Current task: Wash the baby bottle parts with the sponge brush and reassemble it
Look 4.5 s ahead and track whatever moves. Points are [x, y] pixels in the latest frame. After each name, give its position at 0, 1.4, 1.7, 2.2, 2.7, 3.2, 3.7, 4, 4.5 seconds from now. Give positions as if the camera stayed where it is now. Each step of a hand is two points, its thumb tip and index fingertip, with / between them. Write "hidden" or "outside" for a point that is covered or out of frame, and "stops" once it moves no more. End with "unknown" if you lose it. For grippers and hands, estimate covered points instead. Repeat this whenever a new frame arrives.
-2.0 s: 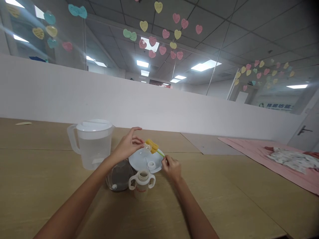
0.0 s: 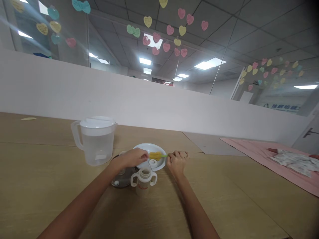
white screw collar ring: [153, 163] [143, 155] [148, 152] [143, 143] [122, 162] [122, 167] [122, 165] [122, 167] [121, 168]
left hand: [145, 159]/[145, 162] [142, 159]/[146, 153] [148, 155]/[150, 147] [142, 146]/[144, 139] [120, 165]/[129, 159] [119, 169]/[129, 161] [119, 166]/[127, 161] [119, 168]/[126, 162] [120, 170]/[124, 165]

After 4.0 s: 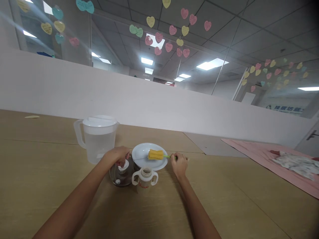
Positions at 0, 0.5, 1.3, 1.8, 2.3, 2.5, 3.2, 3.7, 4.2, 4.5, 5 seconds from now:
yellow sponge brush with green handle: [162, 155] [162, 156] [162, 156] [162, 156] [166, 150] [168, 148] [168, 147] [167, 148] [167, 148] [167, 148] [173, 141]
baby bottle with white handles: [145, 179] [145, 179] [145, 179] [145, 179] [145, 179] [145, 180] [151, 184] [151, 187] [151, 187] [152, 186] [151, 151]
left hand: [120, 167]/[127, 161] [121, 169]/[126, 164] [121, 169]/[125, 166] [121, 170]/[126, 167] [147, 177]/[151, 161] [143, 188]/[152, 173] [153, 190]/[155, 173] [151, 199]/[157, 179] [152, 194]/[156, 181] [151, 197]/[153, 184] [154, 156]/[157, 142]
right hand: [175, 155]/[173, 160] [175, 155]/[173, 160] [175, 155]/[173, 159] [175, 155]/[174, 160] [177, 152]/[174, 157] [178, 151]/[175, 157] [178, 151]/[175, 157] [178, 151]/[175, 157] [177, 151]/[175, 157] [178, 151]/[175, 157] [181, 151]/[176, 156]

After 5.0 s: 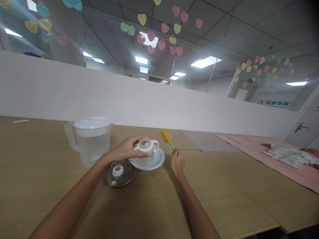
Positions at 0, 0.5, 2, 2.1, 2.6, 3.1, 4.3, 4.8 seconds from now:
yellow sponge brush with green handle: [168, 140] [159, 142] [166, 153] [166, 153] [166, 156] [166, 156] hidden [165, 158]
baby bottle with white handles: [146, 151] [138, 141] [140, 143] [144, 145] [154, 181] [149, 184] [149, 179] [149, 179]
clear nipple with weighted straw: [111, 164] [111, 164] [111, 164] [111, 164] [111, 164] [111, 164] hidden [136, 139]
thin wire straw brush: [143, 156] [143, 156] [143, 156] [143, 156] [143, 156] hidden [145, 150] [164, 119]
left hand: [149, 155]/[151, 141] [141, 144]/[140, 132] [145, 145]/[141, 129] [148, 146]/[143, 127] [157, 192]/[167, 166] [152, 177]/[156, 160] [114, 167]/[113, 166] [135, 142]/[136, 143]
right hand: [176, 149]/[172, 154] [169, 149]/[167, 152] [176, 162]/[174, 160] [175, 162]/[173, 160] [173, 162]/[172, 163] [173, 160]/[172, 160] [150, 149]/[147, 151] [167, 127]/[165, 131]

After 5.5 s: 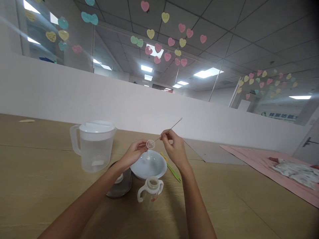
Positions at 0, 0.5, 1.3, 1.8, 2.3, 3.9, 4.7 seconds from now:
clear nipple with weighted straw: [151, 144] [151, 143] [150, 147] [148, 143] [154, 142] [149, 144] [157, 161]
thin wire straw brush: [169, 129] [162, 135] [154, 142] [156, 141] [158, 140] [143, 167] [143, 167]
left hand: [152, 147]/[152, 145] [152, 147]/[153, 144] [154, 149]/[157, 152] [152, 145]/[156, 145] [153, 146]/[156, 149] [151, 148]/[151, 147] [122, 167]/[122, 167]
right hand: [165, 136]/[161, 137] [158, 141]/[155, 141] [157, 138]/[154, 141] [151, 140]/[146, 140] [162, 134]/[156, 134] [150, 150]/[149, 151] [153, 162]/[151, 164]

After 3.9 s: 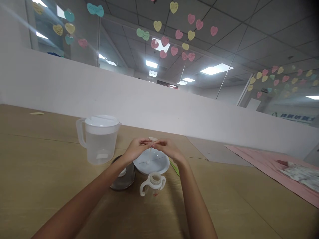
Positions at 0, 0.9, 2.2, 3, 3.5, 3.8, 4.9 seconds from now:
white screw collar ring: [122, 172] [122, 172] [122, 172] [120, 171] [125, 155] [153, 146] [159, 144]
clear nipple with weighted straw: [153, 140] [160, 157] [156, 138] [154, 169] [153, 174] stops
left hand: [155, 144]/[154, 143] [125, 161]/[126, 161] [123, 163]/[123, 164] [121, 169]/[124, 168] [124, 151]/[127, 153] [149, 143]/[150, 146] [151, 147]/[153, 148]
right hand: [153, 146]/[152, 147] [156, 158]/[154, 159] [157, 141]/[155, 142] [157, 175]/[153, 171] [160, 175]/[155, 171] [147, 156]/[147, 137] [154, 145]/[153, 143]

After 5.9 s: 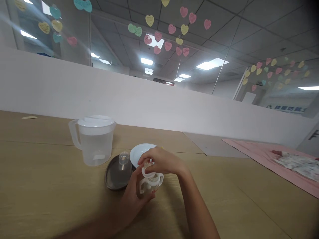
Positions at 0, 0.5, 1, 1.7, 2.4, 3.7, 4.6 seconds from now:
clear plastic bottle cap: [124, 160] [124, 160] [124, 160] [124, 160] [124, 160] hidden [155, 162]
left hand: [154, 191]/[146, 166] [150, 185]/[142, 163] [149, 185]/[144, 166] [150, 185]/[145, 166] [149, 185]/[146, 168] [148, 188]/[146, 168] [151, 187]/[149, 170]
right hand: [147, 171]/[139, 168] [154, 169]/[144, 166] [156, 169]/[145, 168] [151, 163]/[150, 166] [143, 175]/[146, 164] [115, 176]/[113, 166] [156, 171]/[152, 159]

